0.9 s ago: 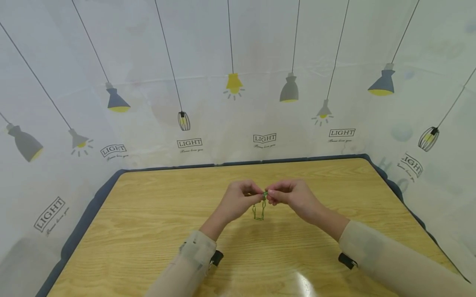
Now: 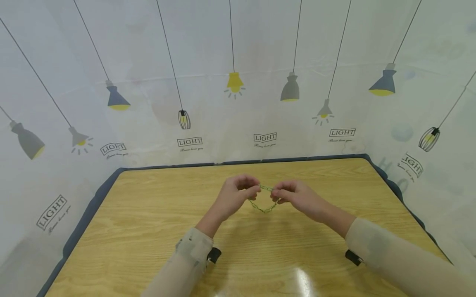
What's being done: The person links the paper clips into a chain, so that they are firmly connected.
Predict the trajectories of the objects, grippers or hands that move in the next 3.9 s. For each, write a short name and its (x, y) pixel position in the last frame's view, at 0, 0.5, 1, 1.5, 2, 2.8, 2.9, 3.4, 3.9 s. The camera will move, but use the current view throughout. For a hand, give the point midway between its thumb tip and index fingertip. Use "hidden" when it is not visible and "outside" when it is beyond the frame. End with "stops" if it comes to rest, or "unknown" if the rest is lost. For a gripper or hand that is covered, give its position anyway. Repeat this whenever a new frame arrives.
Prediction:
green paper clip chain loop: (264, 199) (263, 198) (269, 199) (269, 197) (268, 197) (266, 208) (266, 209) (264, 212) (261, 201)
left hand: (260, 185) (257, 181) (262, 193) (261, 192) (261, 191) (259, 201) (259, 203) (256, 206) (254, 196)
right hand: (271, 191) (274, 193) (277, 187) (273, 191) (271, 192) (268, 202) (268, 204) (269, 207) (268, 197)

